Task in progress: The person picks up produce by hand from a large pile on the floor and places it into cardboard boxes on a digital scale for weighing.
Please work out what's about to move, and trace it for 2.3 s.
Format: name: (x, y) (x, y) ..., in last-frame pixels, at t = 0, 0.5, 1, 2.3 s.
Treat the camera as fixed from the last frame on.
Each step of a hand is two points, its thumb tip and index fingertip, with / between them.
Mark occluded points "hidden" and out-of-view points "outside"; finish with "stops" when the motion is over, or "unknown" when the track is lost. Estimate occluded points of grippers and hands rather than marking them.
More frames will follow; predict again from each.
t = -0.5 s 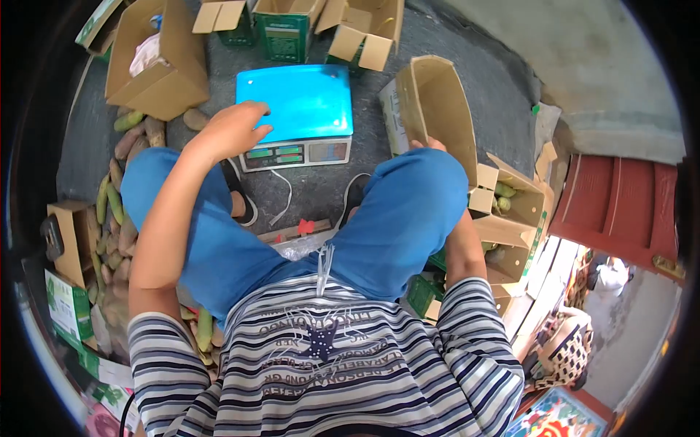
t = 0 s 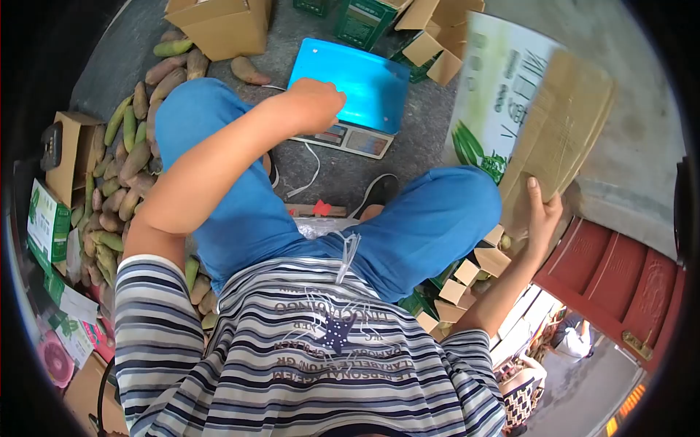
open cardboard box with white and green print: (523, 122) (349, 69) (337, 63) (337, 57)
left hand: (330, 122)/(330, 106) (316, 134)/(317, 128) (325, 128)/(330, 116) (192, 282)/(180, 273)
right hand: (533, 178)/(533, 173) (376, 104)/(378, 92) (381, 98)/(382, 81) (396, 100)/(390, 90)

